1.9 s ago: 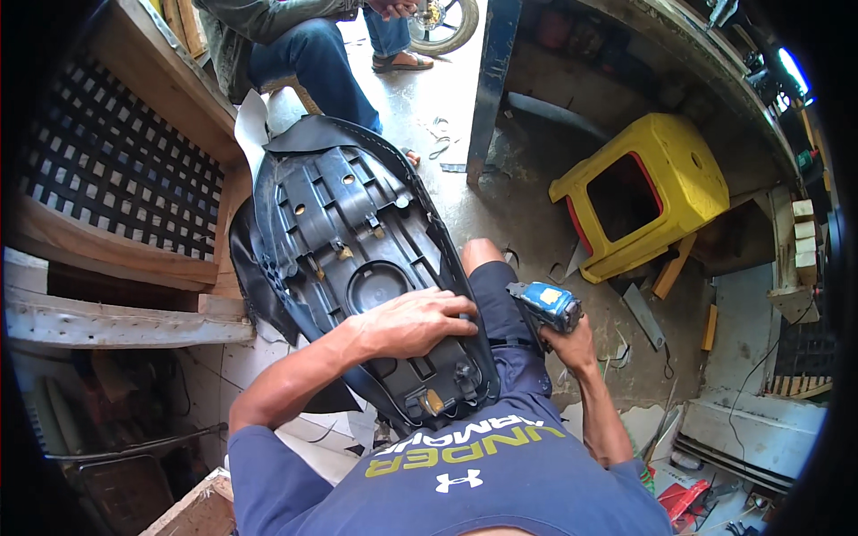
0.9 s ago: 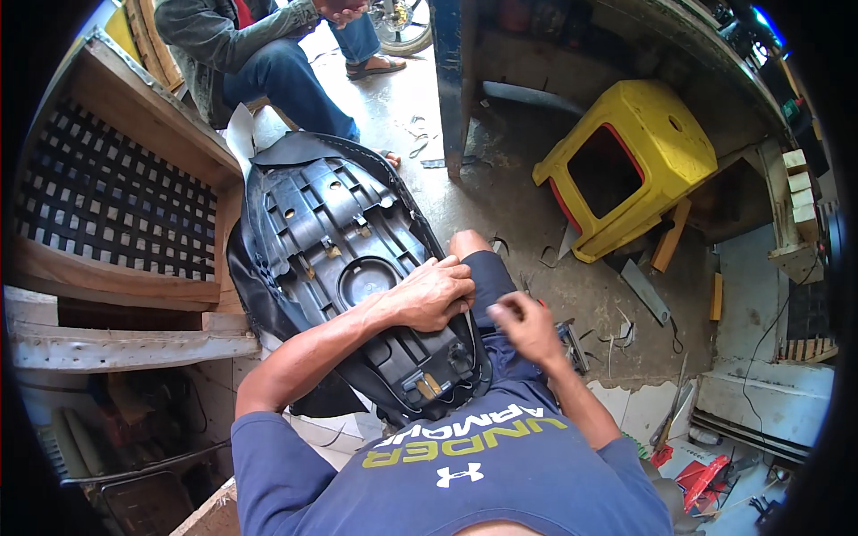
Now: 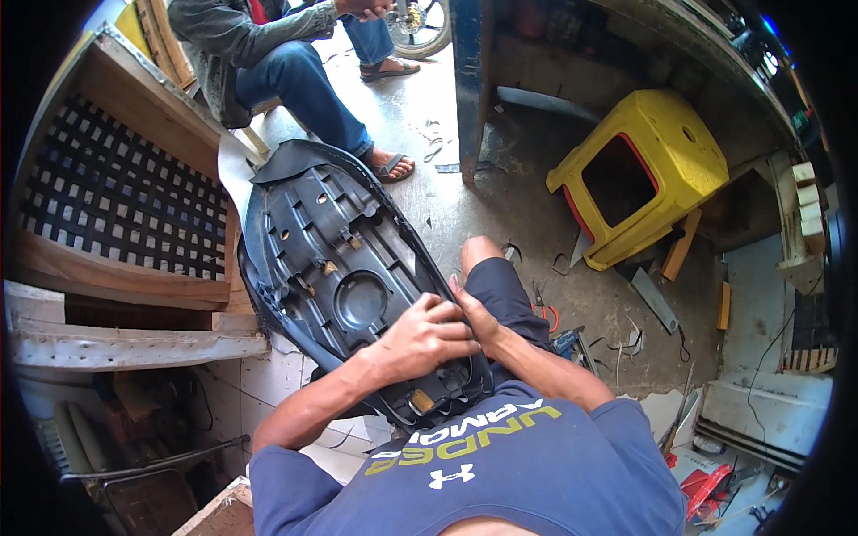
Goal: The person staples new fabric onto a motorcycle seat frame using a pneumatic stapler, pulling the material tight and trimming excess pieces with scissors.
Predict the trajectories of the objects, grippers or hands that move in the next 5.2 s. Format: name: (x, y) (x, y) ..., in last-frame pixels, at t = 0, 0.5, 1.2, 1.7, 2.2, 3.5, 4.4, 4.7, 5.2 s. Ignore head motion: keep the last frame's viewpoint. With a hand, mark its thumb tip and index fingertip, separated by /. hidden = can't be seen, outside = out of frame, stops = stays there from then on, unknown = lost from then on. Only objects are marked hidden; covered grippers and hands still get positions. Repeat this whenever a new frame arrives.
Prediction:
blue pneumatic stapler with green hose: (571, 350) (571, 350) (564, 357) (568, 335) (505, 358) (511, 379) (525, 353) (507, 328) (499, 318)
left hand: (451, 356)/(472, 344) (447, 368)/(464, 356) stops
right hand: (457, 280)/(423, 307) (448, 279)/(403, 299) (573, 327)/(585, 329) (562, 341)/(574, 332) (508, 370)/(504, 342) (520, 391)/(517, 371) (525, 370)/(525, 354) (516, 340)/(512, 322) (506, 331)/(505, 313)

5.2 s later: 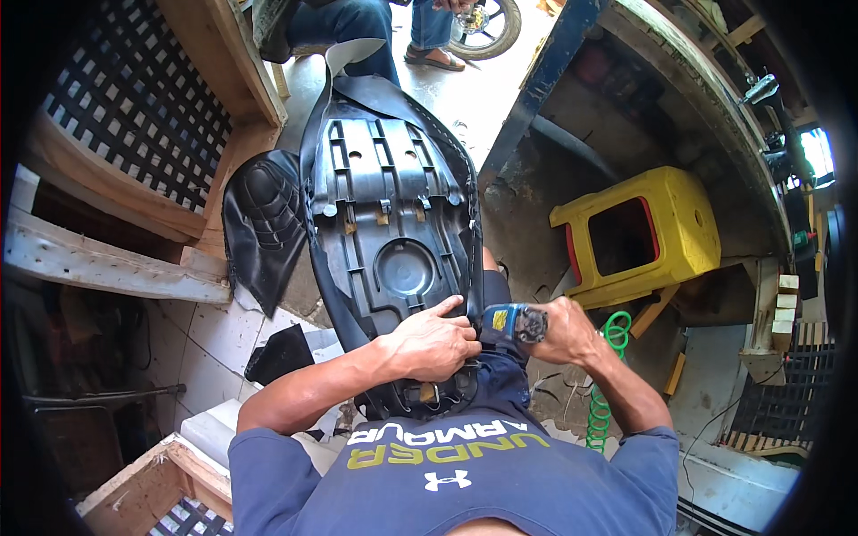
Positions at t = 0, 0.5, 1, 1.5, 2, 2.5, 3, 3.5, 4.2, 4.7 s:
blue pneumatic stapler with green hose: (516, 324) (495, 307) (509, 302) (474, 298) (488, 276) (509, 279) (490, 310) (502, 323) (564, 313) (554, 373)
left hand: (459, 359)/(464, 354) (458, 359)/(462, 354) (461, 359)/(465, 355) (459, 358)/(460, 354) (462, 357)/(467, 351) (464, 356)/(468, 350) (460, 357)/(461, 353) (461, 354)/(467, 350) (450, 356)/(470, 348) (450, 346)/(467, 333)
right hand: (521, 338)/(520, 322) (512, 320)/(521, 312) (524, 319)/(528, 306) (502, 306)/(510, 298) (511, 288)/(523, 281) (520, 297)/(533, 288) (514, 320)/(511, 307) (520, 332)/(522, 320) (558, 332)/(557, 322) (518, 339)/(536, 331)

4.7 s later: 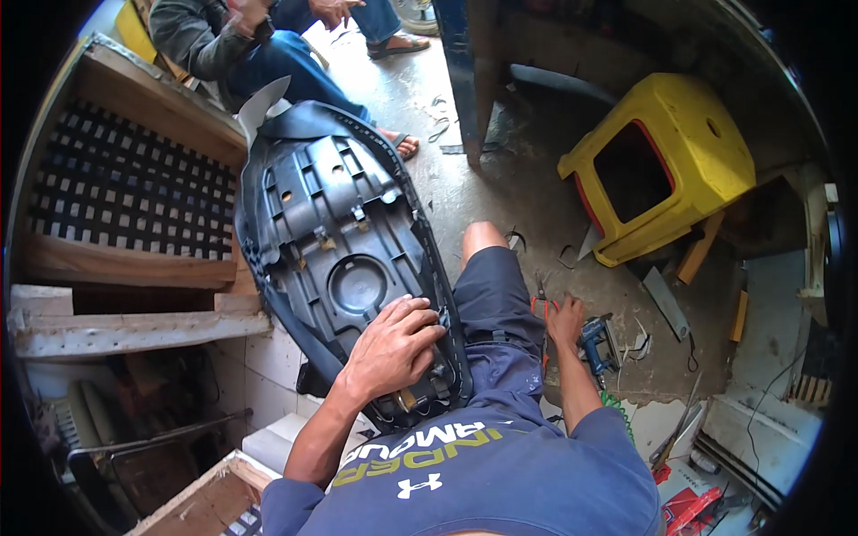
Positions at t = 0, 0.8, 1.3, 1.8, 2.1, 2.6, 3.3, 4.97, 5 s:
black motorcycle seat: (349, 255) (348, 253) (351, 247) (353, 244) (360, 245) (361, 240) (357, 244) (377, 367) (386, 378)
orange-handled scissors: (544, 303) (526, 311) (510, 324) (513, 262) (510, 259) (514, 263) (514, 266) (576, 309) (576, 309)
left hand: (425, 349)/(441, 332) (434, 338)/(439, 320) (440, 334)/(444, 315) (441, 332)/(444, 316) (444, 333)/(444, 321) (444, 330)/(442, 320) (442, 332)/(441, 322) (426, 433)/(377, 407) (431, 432)/(388, 401)
right hand: (553, 310)/(572, 298) (463, 315)/(480, 316) (466, 303)/(480, 307) (461, 273)/(471, 273) (463, 279)/(471, 279) (461, 273)/(479, 273) (453, 272)/(478, 274) (501, 238)/(448, 264) (513, 231)/(457, 251)

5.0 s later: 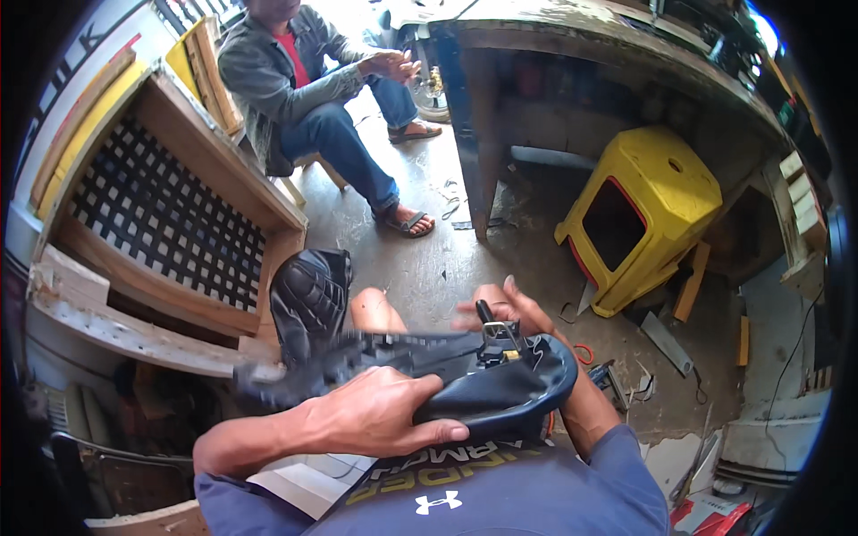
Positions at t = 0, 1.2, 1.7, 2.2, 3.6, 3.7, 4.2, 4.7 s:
black motorcycle seat: (416, 375) (402, 355) (410, 347) (404, 366) stops
blue pneumatic stapler with green hose: (606, 383) (606, 383) (606, 383) (596, 383) (537, 331) (539, 326) (544, 322) (537, 326)
left hand: (454, 417)/(415, 401) (401, 288)/(406, 292) (506, 335)/(490, 349) (506, 349)/(495, 349) (502, 348)/(492, 349) (502, 348)/(493, 349) (493, 360)/(490, 351) (499, 360)/(497, 351)
right hand: (515, 276)/(470, 298) (485, 276)/(486, 268) (542, 311)/(526, 307) (588, 393)/(605, 378) (540, 349)/(543, 342) (542, 345)/(543, 336) (544, 340)/(546, 335) (546, 345)/(552, 339)

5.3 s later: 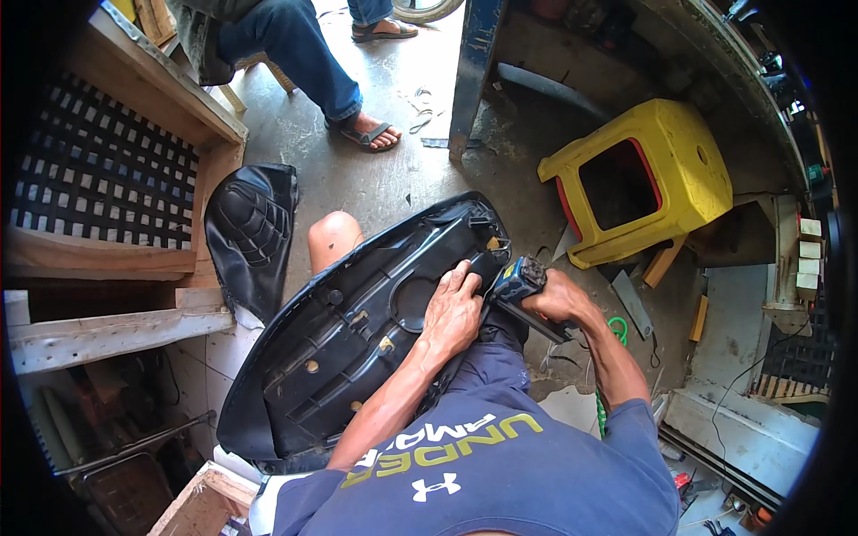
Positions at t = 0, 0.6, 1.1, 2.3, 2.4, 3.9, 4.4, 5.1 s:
blue pneumatic stapler with green hose: (519, 284) (514, 287) (524, 278) (493, 301) (495, 295) (492, 270) (493, 265) (491, 260)
left hand: (478, 314)/(475, 304) (474, 313)/(475, 304) (465, 289)/(464, 280) (460, 294)/(460, 286) (461, 295)/(460, 287) (462, 302)/(461, 288) stops
right hand: (527, 304)/(537, 302) (519, 307)/(532, 304) (525, 300)/(531, 292) (497, 324)/(513, 320) (501, 319)/(514, 316) (499, 293)/(512, 285) (502, 284)/(518, 278) (503, 279)/(515, 271)

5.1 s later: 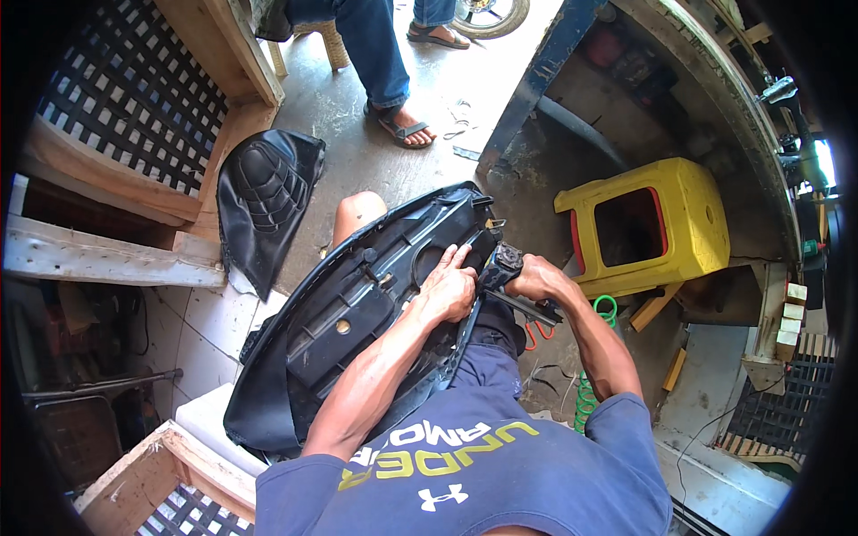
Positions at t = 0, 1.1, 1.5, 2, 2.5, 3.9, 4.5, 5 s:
black motorcycle seat: (366, 308) (361, 303) (364, 303) (361, 308) (377, 320) (405, 287) (414, 280) (393, 247)
blue pneumatic stapler with green hose: (503, 271) (540, 286) (513, 297) (482, 290) (550, 320) (575, 379) stops
left hand: (463, 308)/(464, 299) (460, 298)/(462, 285) (445, 281)/(449, 276) (445, 262)/(452, 256) (288, 326)/(290, 307) (211, 281)/(229, 283) (221, 269)/(240, 271) (191, 225)/(208, 228)
right hand: (512, 289)/(523, 286) (531, 306)/(537, 301) (511, 317)/(520, 315) (496, 312)/(509, 311) (542, 323)/(547, 320) (528, 242)/(552, 228) (591, 237)/(575, 235) (604, 207)/(571, 202)

